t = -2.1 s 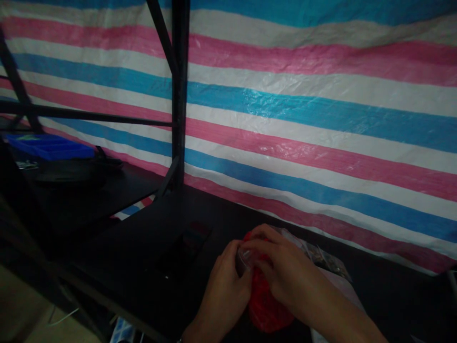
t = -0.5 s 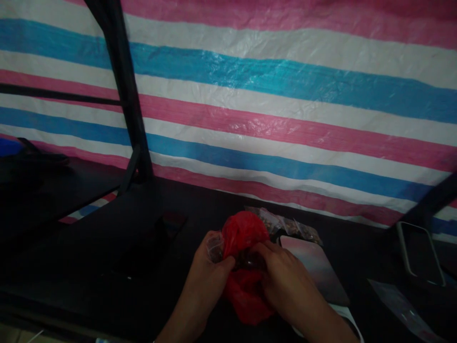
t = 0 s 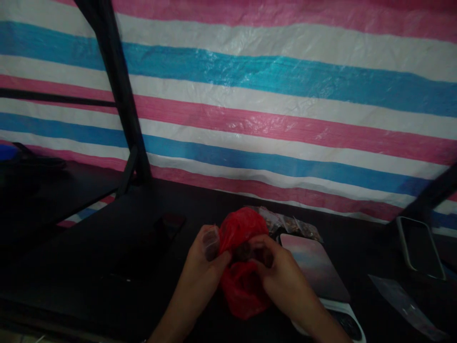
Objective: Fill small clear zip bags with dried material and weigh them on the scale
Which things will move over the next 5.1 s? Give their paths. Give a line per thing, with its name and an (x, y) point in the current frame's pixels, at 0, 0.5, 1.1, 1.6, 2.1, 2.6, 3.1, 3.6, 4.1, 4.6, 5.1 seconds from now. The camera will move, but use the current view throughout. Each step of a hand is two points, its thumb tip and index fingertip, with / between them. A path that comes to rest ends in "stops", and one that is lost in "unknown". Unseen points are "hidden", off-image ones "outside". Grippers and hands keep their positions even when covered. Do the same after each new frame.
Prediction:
red plastic bag: (244, 262) (240, 273) (243, 263) (249, 275) (243, 274) (234, 265) (236, 264) (238, 277) (236, 282) (235, 267) (235, 264)
small clear scoop cup: (257, 253) (225, 240) (253, 253) hidden hidden hidden hidden (224, 232) (222, 235) (238, 221) (244, 248)
clear zip bag with dried material: (211, 245) (211, 248) (209, 248) (218, 272) (211, 262) (200, 249) (204, 245) (209, 248) (206, 249) (204, 248) (202, 244)
left hand: (233, 248)/(227, 237) (233, 240)/(228, 243) (225, 250)/(219, 248) (228, 281)/(223, 268) (228, 271)/(224, 256) (224, 254)/(218, 246) (225, 252)/(219, 241) (231, 245)/(227, 242) (227, 241)/(226, 236) (220, 236)/(221, 221) (220, 231)/(216, 231)
right hand: (254, 264)/(244, 248) (235, 242)/(214, 230) (252, 253)/(235, 252) (269, 265)/(242, 254) (263, 280)/(233, 260) (252, 273)/(232, 259) (244, 267)/(238, 245) (233, 240)/(216, 227) (230, 236)/(202, 228) (238, 226)/(229, 211) (242, 251)/(234, 240)

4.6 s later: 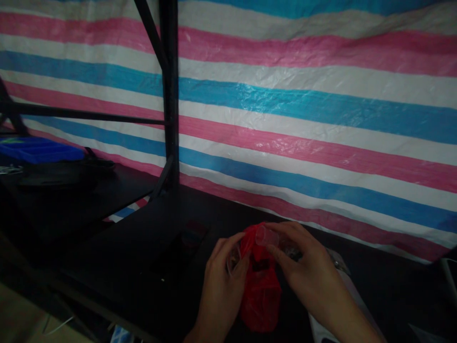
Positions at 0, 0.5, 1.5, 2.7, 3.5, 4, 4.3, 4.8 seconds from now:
red plastic bag: (260, 284) (260, 280) (252, 250) stops
small clear scoop cup: (265, 236) (268, 266) (255, 251) stops
clear zip bag with dried material: (234, 258) (234, 254) (220, 252) (359, 284) (364, 299) (364, 299) (364, 299) (348, 293)
left hand: (248, 250)/(248, 235) (249, 244)/(243, 243) (231, 251)/(218, 224) unknown
right hand: (269, 242)/(260, 226) (268, 268)/(259, 256) (286, 280)/(272, 264) (364, 259)/(352, 262) (426, 284)/(401, 277) (429, 287)/(406, 279) (397, 278)/(377, 275) (333, 280)/(334, 273)

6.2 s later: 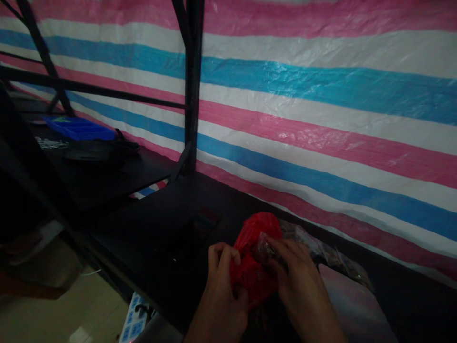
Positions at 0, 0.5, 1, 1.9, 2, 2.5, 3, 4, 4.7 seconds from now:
red plastic bag: (256, 257) (256, 256) (253, 251) (251, 248) stops
clear zip bag with dried material: (266, 251) (267, 251) (264, 252) (294, 251) (297, 258) (341, 303) (359, 315) (359, 315) (339, 300)
left hand: (229, 294)/(242, 268) (237, 294)/(244, 261) (236, 284)/(240, 255) (273, 276)/(270, 257) (276, 267)/(270, 246) (326, 288)/(328, 265) (325, 288)/(330, 267) (318, 292)/(321, 274) (328, 290)/(320, 274)
right hand: (275, 257)/(259, 238) (278, 258)/(259, 238) (273, 255)/(257, 237) (301, 257)/(300, 234) (306, 266)/(303, 239) (382, 296)/(348, 287) (394, 295)/(373, 285) (381, 295)/(362, 285) (369, 268)/(352, 269)

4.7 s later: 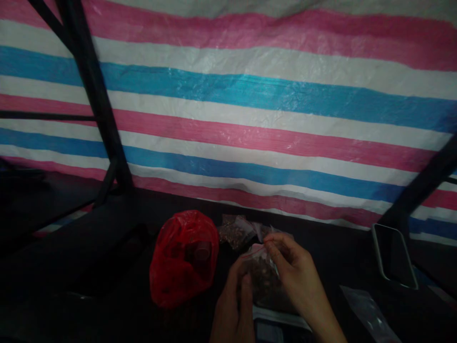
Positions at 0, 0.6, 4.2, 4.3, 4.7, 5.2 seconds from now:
clear zip bag with dried material: (261, 273) (207, 262) (273, 277) stops
left hand: (241, 269)/(246, 256) (201, 258)/(207, 255) (207, 260)/(210, 250) (211, 262)/(211, 251) (219, 266)/(219, 258) (216, 268)/(214, 257)
right hand: (265, 239)/(261, 243) (194, 235)/(186, 234) (283, 252)/(280, 249) (287, 252)/(282, 250) (299, 248)/(292, 246) (297, 248)/(290, 245)

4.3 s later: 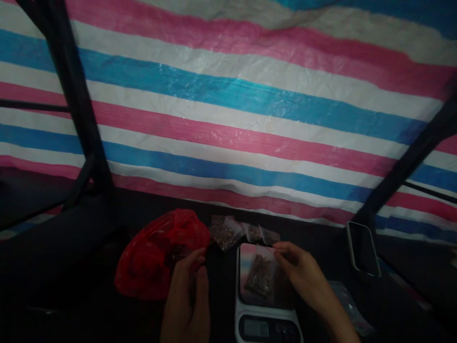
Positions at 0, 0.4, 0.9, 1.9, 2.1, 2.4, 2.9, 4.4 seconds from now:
clear zip bag with dried material: (261, 274) (261, 274) (261, 274) (261, 274) (261, 274) (261, 274) (261, 274) (181, 272)
left hand: (201, 263)/(201, 253) (209, 267)/(209, 259) (205, 269)/(204, 259) (193, 270)/(194, 258) (190, 269)/(191, 258) (189, 268)/(189, 256) (190, 265)/(188, 256) (171, 252)/(180, 259)
right hand: (275, 250)/(270, 249) (286, 246)/(279, 245) (284, 246)/(277, 244) (276, 245)/(269, 245) (275, 245)/(268, 245) (274, 245)/(267, 245) (269, 247)/(266, 255) (186, 249)/(186, 241)

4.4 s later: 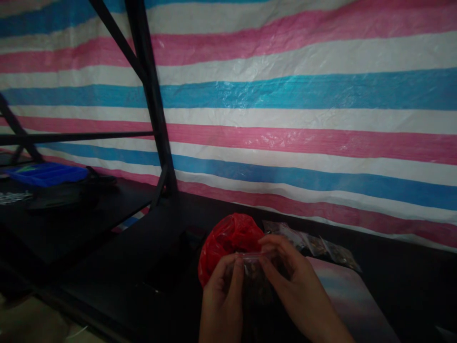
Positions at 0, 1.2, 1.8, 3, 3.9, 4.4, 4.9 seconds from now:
red plastic bag: (228, 246) (228, 246) (228, 246) (228, 246) (228, 246) (228, 246) (235, 239)
small clear scoop cup: hidden hidden hidden hidden (239, 263) (245, 264) (254, 253)
clear zip bag with dried material: (253, 276) (244, 274) (260, 269) (373, 272) stops
empty clear zip bag: outside outside outside outside (288, 314) (222, 299) (217, 271)
left hand: (247, 256)/(250, 263) (237, 255)/(241, 257) (248, 257)/(244, 251) unknown
right hand: (259, 255)/(255, 245) (243, 251)/(239, 239) (268, 248)/(267, 238) outside (250, 316)/(234, 323) (246, 265)/(240, 261) (253, 257)/(245, 247)

